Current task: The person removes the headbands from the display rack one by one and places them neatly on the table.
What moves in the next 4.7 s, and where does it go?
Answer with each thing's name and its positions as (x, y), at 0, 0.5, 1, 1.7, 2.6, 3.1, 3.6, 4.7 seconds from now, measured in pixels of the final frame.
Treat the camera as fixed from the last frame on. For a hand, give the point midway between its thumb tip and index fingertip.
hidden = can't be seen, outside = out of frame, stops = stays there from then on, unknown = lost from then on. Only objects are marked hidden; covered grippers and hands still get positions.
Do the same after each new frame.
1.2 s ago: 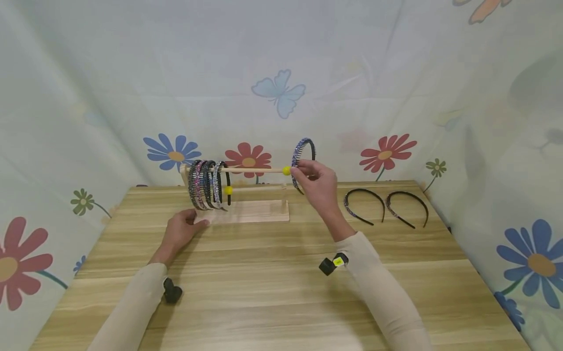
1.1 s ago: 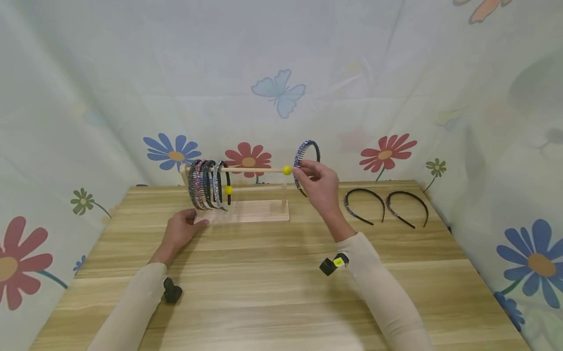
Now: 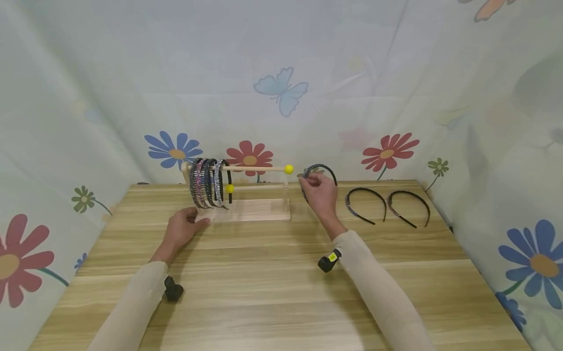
blue-purple rhinestone headband: (319, 181) (321, 192) (321, 198) (320, 201) stops
right hand: (297, 178) (296, 187) (297, 193) (297, 193) (306, 184) (305, 172) (278, 169) (223, 188)

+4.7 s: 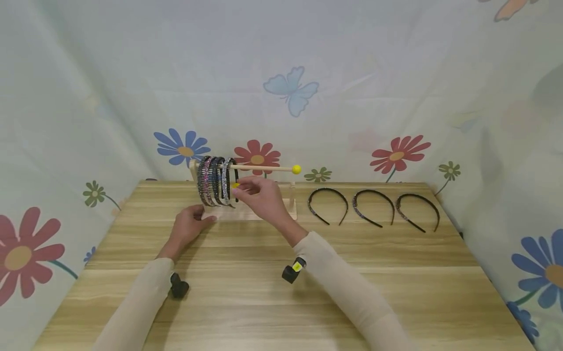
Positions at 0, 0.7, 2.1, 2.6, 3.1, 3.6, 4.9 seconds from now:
silver rhinestone headband: (228, 181) (228, 182) (233, 170) (237, 166) (244, 162) (257, 159) (303, 155)
right hand: (231, 186) (221, 187) (229, 180) (233, 178) (241, 174) (252, 171) (295, 165)

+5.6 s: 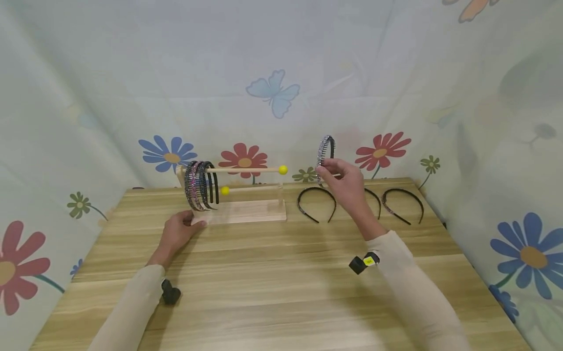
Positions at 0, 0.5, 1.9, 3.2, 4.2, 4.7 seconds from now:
silver rhinestone headband: (325, 159) (356, 168) (426, 220) (429, 246) stops
right hand: (313, 166) (337, 174) (396, 215) (398, 235) (400, 224) (368, 202)

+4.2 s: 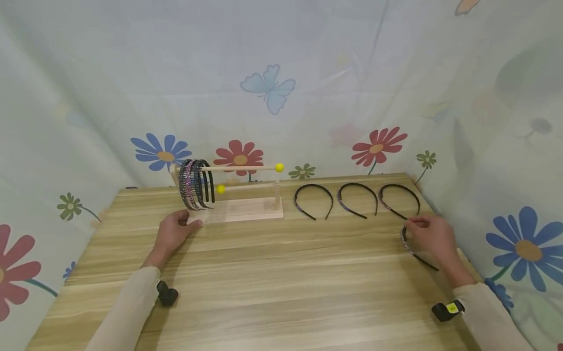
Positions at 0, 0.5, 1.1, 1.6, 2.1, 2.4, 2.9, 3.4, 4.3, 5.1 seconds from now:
dark gray toothed headband: (204, 182) (204, 182) (204, 182) (204, 182) (204, 182) (204, 182) (204, 182) (203, 183) (205, 178) (211, 163)
right hand: (397, 220) (365, 199) (314, 186) (267, 186) (228, 189) (214, 186) (200, 188) (196, 190) (199, 187) (205, 174)

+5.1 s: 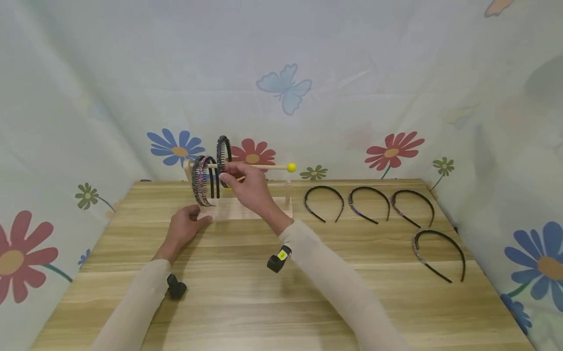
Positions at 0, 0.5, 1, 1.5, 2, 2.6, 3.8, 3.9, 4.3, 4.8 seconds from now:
dark gray toothed headband: (223, 161) (235, 158) (251, 156) (266, 155) (283, 156) (304, 160) (362, 193) (363, 196) (372, 211) (379, 227)
right hand: (218, 172) (229, 169) (241, 168) (254, 166) (267, 166) (286, 168) (333, 198) (335, 200) (344, 214) (351, 225)

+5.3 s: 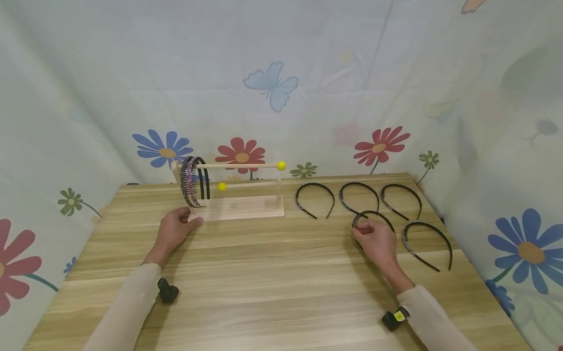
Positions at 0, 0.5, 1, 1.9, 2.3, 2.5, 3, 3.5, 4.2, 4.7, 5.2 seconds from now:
dark gray toothed headband: (374, 232) (376, 238) (375, 242) stops
right hand: (347, 228) (348, 231) (348, 232) (347, 213) (325, 201) (308, 197) (267, 190) (228, 188) (197, 185) (189, 188) (189, 190)

